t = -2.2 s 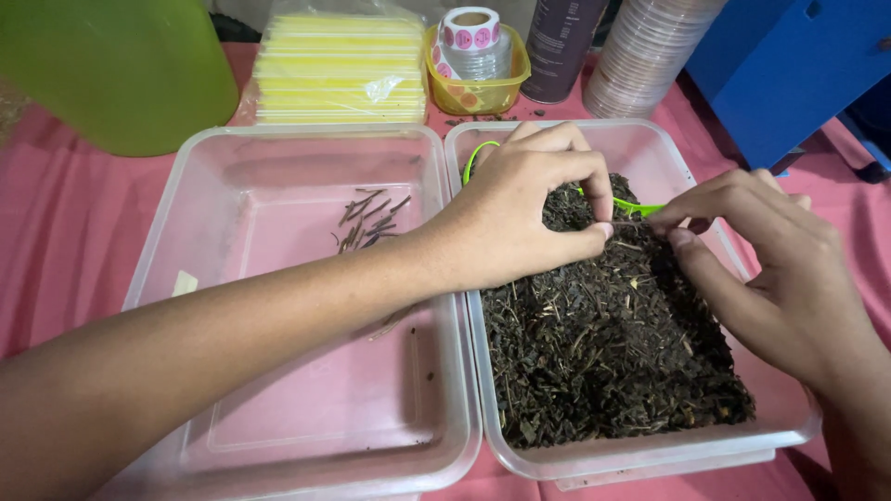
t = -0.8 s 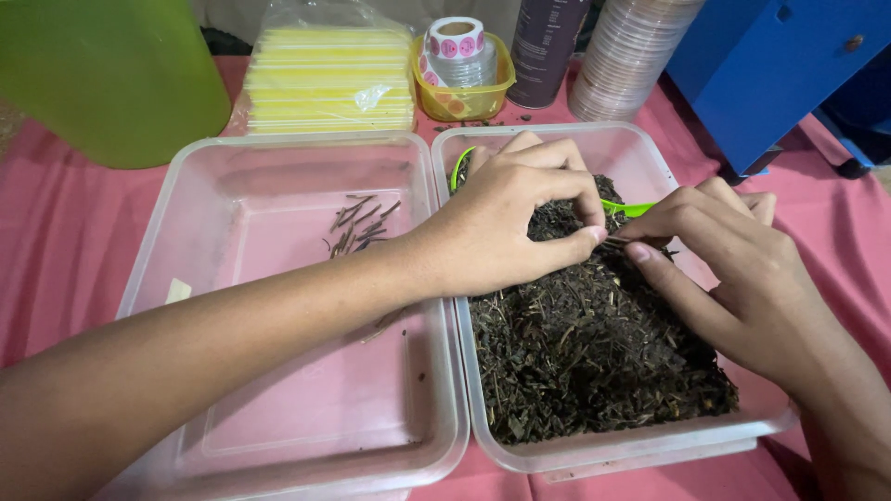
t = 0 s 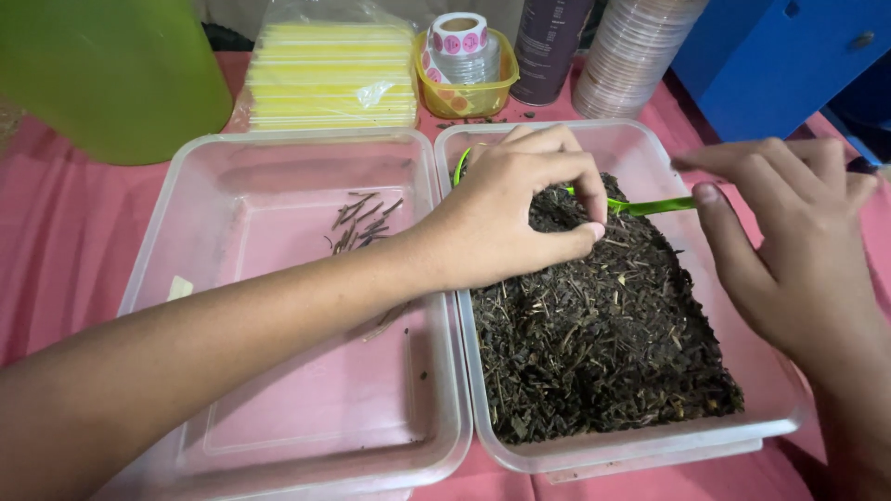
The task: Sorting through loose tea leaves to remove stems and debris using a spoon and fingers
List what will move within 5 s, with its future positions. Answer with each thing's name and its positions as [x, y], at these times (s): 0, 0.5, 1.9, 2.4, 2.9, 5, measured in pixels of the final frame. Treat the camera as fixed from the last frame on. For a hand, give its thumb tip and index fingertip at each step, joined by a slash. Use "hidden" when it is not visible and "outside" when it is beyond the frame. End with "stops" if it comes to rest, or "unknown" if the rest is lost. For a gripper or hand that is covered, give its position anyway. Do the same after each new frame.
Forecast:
green plastic spoon: [633, 207] [640, 201] [632, 256] [652, 318] [654, 277] [747, 263]
short brown tea stem: [613, 242] [601, 205] [593, 176] [595, 178] stops
left hand: [598, 231]/[591, 224] [588, 203]/[586, 198] [576, 181]/[570, 183] [581, 181]/[573, 183] [577, 184]/[572, 184] [585, 191]/[577, 189]
right hand: [705, 189]/[679, 170] [698, 216]/[666, 192] [684, 254]/[656, 224] [694, 301]/[660, 295] [691, 275]/[665, 258] [785, 258]/[799, 287]

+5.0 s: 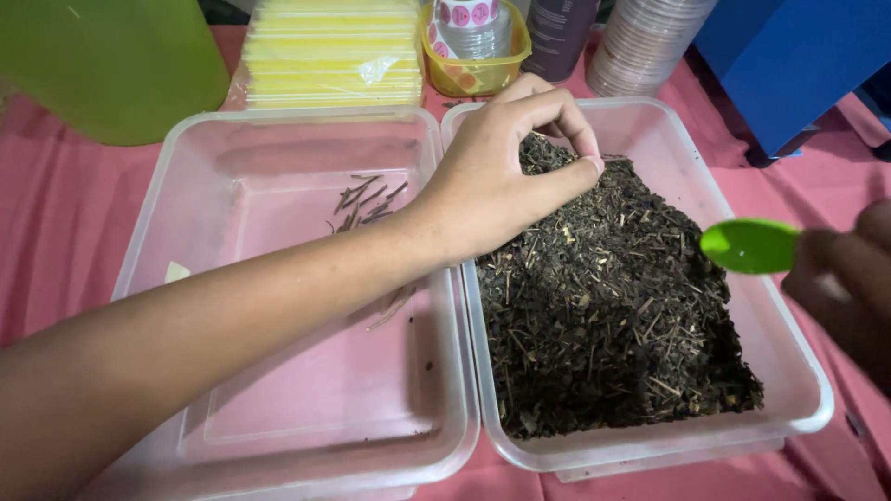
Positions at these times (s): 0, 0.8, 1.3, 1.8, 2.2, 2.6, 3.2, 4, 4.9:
green plastic spoon: [766, 248] [682, 290] [732, 227] [698, 201] [688, 206] [705, 251] [698, 250] [681, 245] [678, 258]
right hand: [806, 243]/[819, 273] [695, 311]/[675, 294] [775, 237]/[761, 211] [749, 209]/[727, 180] [731, 216]/[714, 198] [725, 252]/[718, 264] [706, 258]/[684, 247] [679, 244]/[649, 239] [696, 249]/[661, 243]

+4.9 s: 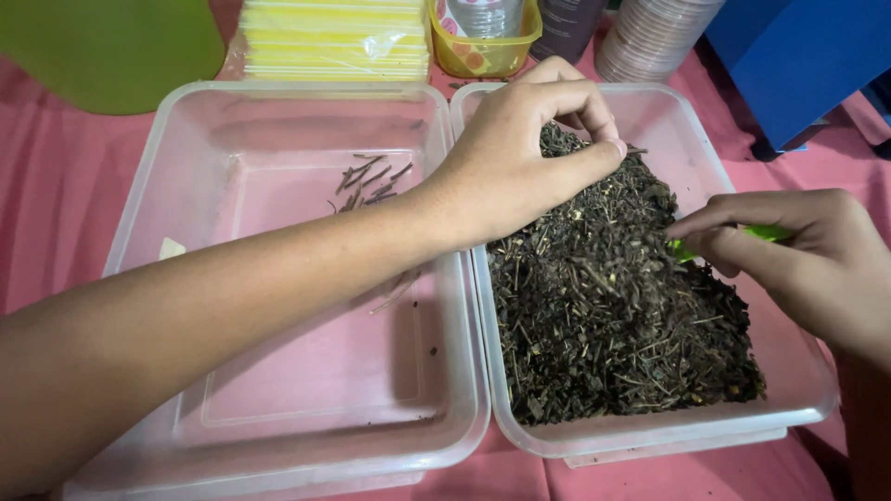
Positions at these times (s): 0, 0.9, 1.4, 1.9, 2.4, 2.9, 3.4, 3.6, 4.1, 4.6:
green plastic spoon: [685, 246] [688, 221] stops
short brown tea stem: [635, 149] [647, 146] [677, 213] hidden hidden hidden hidden hidden hidden hidden
thin light-brown tea stem: hidden hidden hidden hidden hidden [630, 228] [634, 208] [643, 205] [647, 195] [647, 194]
left hand: [618, 152]/[606, 156] [627, 153]/[620, 146] [669, 223]/[650, 213] [488, 256]/[477, 239] [426, 241]/[447, 219] [619, 217]/[611, 202] [621, 215]/[613, 203] [622, 206]/[610, 201] [633, 194]/[613, 198] [627, 195]/[615, 198]
right hand: [705, 236]/[669, 230] [682, 228]/[663, 209] [685, 223]/[684, 211] [555, 257]/[556, 210] [584, 280]/[616, 269] [632, 254]/[632, 239] [642, 229]/[634, 205] [647, 228]/[648, 198] [660, 212]/[661, 192] [717, 175]/[721, 158]

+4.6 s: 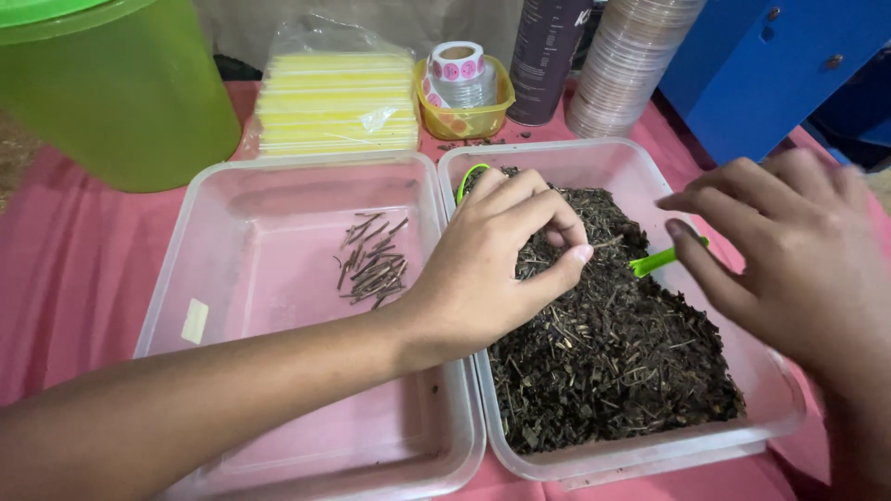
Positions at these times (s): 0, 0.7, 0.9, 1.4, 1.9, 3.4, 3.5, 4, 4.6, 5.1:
green plastic spoon: [654, 260] [653, 270] [648, 267] [637, 191] [626, 213] [655, 254] [660, 255] [675, 341] [675, 306] [657, 339]
thin light-brown tea stem: [603, 246] [603, 243] [603, 233] [594, 216] [590, 215] [579, 202] [578, 202] [579, 206] [588, 212] [586, 215]
left hand: [587, 248]/[577, 251] [586, 245]/[580, 241] [584, 235]/[577, 242] [575, 226]/[567, 230] [573, 224]/[563, 233] [561, 209]/[554, 225] [557, 208]/[550, 223] [560, 214]/[551, 229] [567, 217]/[560, 231] [567, 222]/[557, 235]
right hand: [669, 223]/[672, 208] [682, 264]/[657, 264] [650, 270]/[645, 272] [659, 197]/[662, 186] [643, 217]/[623, 208] [699, 251]/[655, 235] [714, 238]/[665, 227] [703, 342]/[673, 322] [707, 295]/[672, 274] [690, 312]/[658, 324]

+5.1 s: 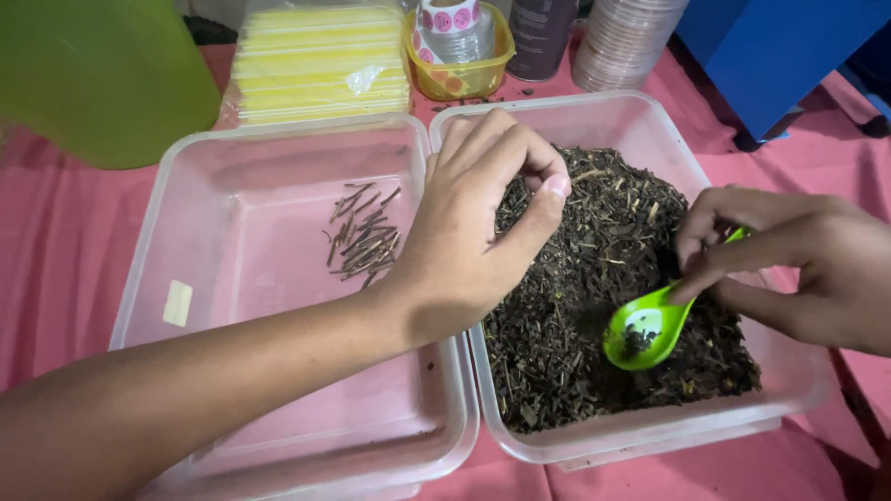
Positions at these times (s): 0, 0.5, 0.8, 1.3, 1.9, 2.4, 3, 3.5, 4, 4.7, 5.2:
green plastic spoon: [665, 310] [699, 326] [708, 353] [673, 260] [710, 272] [736, 242] [669, 243] [649, 197] [643, 164] [655, 158] [635, 198]
right hand: [703, 280]/[667, 294] [738, 298]/[708, 304] [735, 340]/[707, 347] [734, 233]/[695, 220] [754, 242]/[703, 251] [810, 204]/[759, 190] [683, 232]/[670, 222] [691, 184]/[682, 156] [684, 168]/[687, 169] [699, 176]/[712, 173] [661, 211]/[646, 199]

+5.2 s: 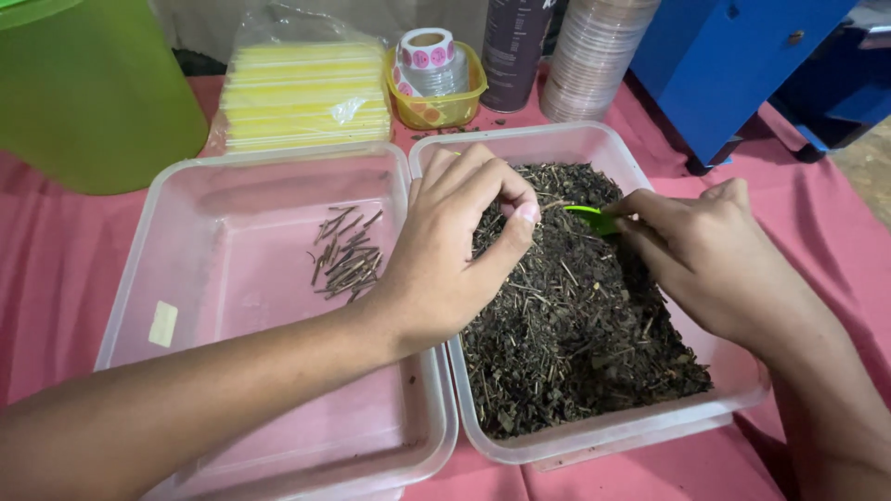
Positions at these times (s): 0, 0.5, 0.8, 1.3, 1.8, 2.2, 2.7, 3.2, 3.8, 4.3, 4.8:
green plastic spoon: [599, 217] [592, 199] [583, 248] [594, 184] [584, 197] [574, 304] [580, 334] [538, 393] [578, 311] [543, 391] [598, 271]
thin light-brown tea stem: [554, 205] [556, 203] [553, 199] [555, 193] [553, 189] [519, 171] [517, 172] [516, 169] [520, 172] [524, 176] [534, 186]
left hand: [534, 207]/[525, 224] [537, 206]/[528, 218] [531, 204]/[524, 211] [532, 203]/[525, 208] [531, 204]/[523, 203] [499, 181]/[498, 195] [500, 185]/[498, 196] [498, 180]/[497, 193] [499, 185]/[499, 196] [507, 186]/[503, 199] [517, 196]/[512, 203]
right hand: [621, 228]/[609, 218] [622, 213]/[593, 191] [630, 252]/[585, 242] [639, 207]/[613, 181] [636, 209]/[595, 187] [646, 292]/[576, 275] [635, 312]/[585, 323] [597, 364]/[536, 374] [634, 305]/[580, 307] [597, 375]/[543, 387] [658, 252]/[613, 247]

